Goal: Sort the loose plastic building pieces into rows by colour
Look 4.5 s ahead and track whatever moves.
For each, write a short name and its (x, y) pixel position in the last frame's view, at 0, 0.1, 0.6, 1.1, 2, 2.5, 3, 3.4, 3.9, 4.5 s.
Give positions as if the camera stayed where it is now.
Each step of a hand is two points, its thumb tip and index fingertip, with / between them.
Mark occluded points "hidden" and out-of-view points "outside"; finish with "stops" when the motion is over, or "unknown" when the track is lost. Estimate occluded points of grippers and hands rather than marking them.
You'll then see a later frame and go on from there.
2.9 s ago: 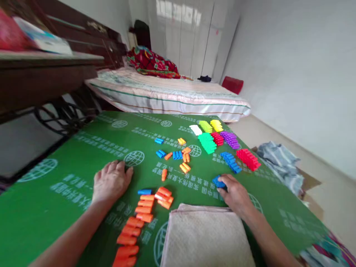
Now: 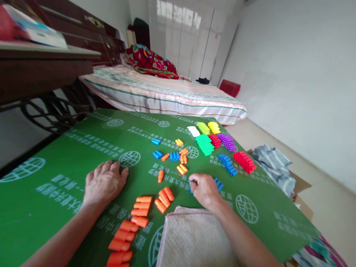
small cluster of blue pieces: (219, 185) (219, 185) (219, 185) (219, 185) (219, 185) (219, 185) (219, 185) (218, 183) (217, 183) (240, 170)
single blue piece: (191, 187) (193, 190) (196, 193) (216, 176) (234, 168) (233, 167) (232, 168) (234, 172) (234, 172) hidden
right hand: (193, 182)/(188, 182) (194, 185)/(190, 186) (197, 199)/(195, 198) (215, 180)/(215, 169) (230, 167)/(233, 157) (230, 166)/(234, 157) (232, 168)/(236, 158) (220, 191)/(218, 182) (219, 190)/(216, 181) (238, 173)/(241, 164)

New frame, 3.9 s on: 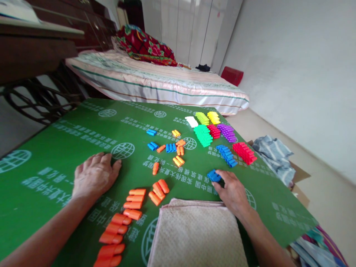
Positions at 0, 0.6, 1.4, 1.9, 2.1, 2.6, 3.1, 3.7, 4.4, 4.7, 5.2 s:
small cluster of blue pieces: (214, 176) (238, 162) (237, 163) (236, 162) (234, 163) (234, 163) (234, 163) (234, 163) (234, 163) hidden hidden
bunch of four blue pieces: (171, 148) (171, 148) (171, 148) (171, 148) (171, 148) (171, 148) (171, 148) (167, 150) (168, 152) (192, 149) (229, 148)
right hand: (215, 182)/(213, 173) (236, 165)/(239, 156) (235, 164)/(238, 155) (235, 165)/(239, 155) (237, 164)/(242, 156) (198, 189)/(193, 183) (178, 179)/(174, 174) (168, 152)/(165, 150) (173, 152)/(166, 153) (191, 155)/(188, 149) (228, 151)/(228, 145)

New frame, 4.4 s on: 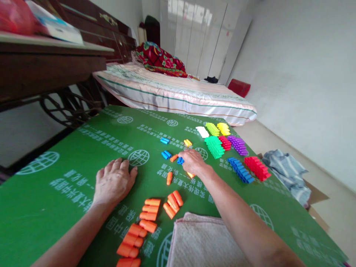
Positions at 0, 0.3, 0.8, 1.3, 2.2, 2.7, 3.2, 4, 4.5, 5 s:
bunch of four blue pieces: (181, 160) (206, 160) (241, 161) (240, 161) (239, 161) (238, 161) stops
right hand: (186, 161)/(179, 161) (206, 166)/(202, 159) (241, 164)/(240, 157) (239, 164)/(239, 158) (239, 164)/(239, 157) (238, 164)/(239, 160) (241, 164)/(238, 160) stops

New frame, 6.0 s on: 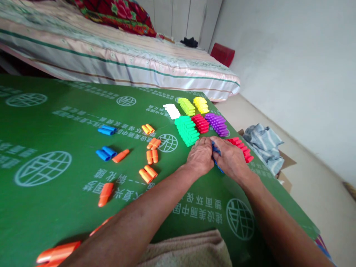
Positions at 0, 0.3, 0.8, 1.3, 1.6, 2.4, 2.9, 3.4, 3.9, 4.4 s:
pair of blue pieces: (106, 154) (106, 154) (106, 154) (106, 154) (106, 154) (106, 154) (106, 154) (106, 154) (106, 154) (103, 165)
left hand: (209, 156)/(211, 144) (209, 158)/(210, 144) (207, 157)/(212, 145) (206, 156)/(212, 145) (206, 156)/(211, 147) (204, 158)/(210, 147) (164, 167)/(168, 154) (13, 212)/(31, 187) outside/(3, 202) outside/(2, 205)
right hand: (215, 152)/(209, 141) (226, 148)/(224, 140) (224, 170)/(227, 156) (222, 170)/(222, 156) (223, 169)/(222, 157) (225, 167)/(227, 155) (227, 187)/(224, 175) (194, 232)/(187, 212) (95, 196)/(98, 183) (106, 171)/(101, 171)

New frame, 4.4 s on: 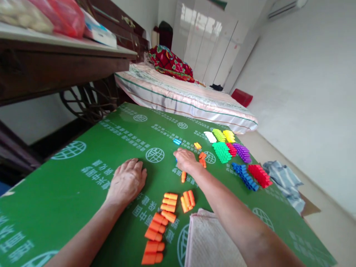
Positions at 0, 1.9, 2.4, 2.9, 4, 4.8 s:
pair of blue pieces: (177, 141) (177, 141) (177, 141) (180, 145) (248, 182) hidden

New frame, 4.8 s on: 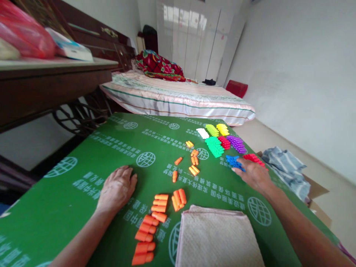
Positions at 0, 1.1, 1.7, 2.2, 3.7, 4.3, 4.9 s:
pair of orange pieces: (194, 171) (196, 193) (196, 189) stops
bunch of three orange pieces: (180, 197) (180, 197) (199, 181) (213, 183) (217, 169) (215, 170) (217, 166)
right hand: (234, 169)/(235, 163) (193, 204)/(188, 193) (197, 189)/(193, 179) (214, 190)/(213, 180) (213, 171)/(217, 170) (215, 175)/(216, 170) (214, 169)/(220, 166)

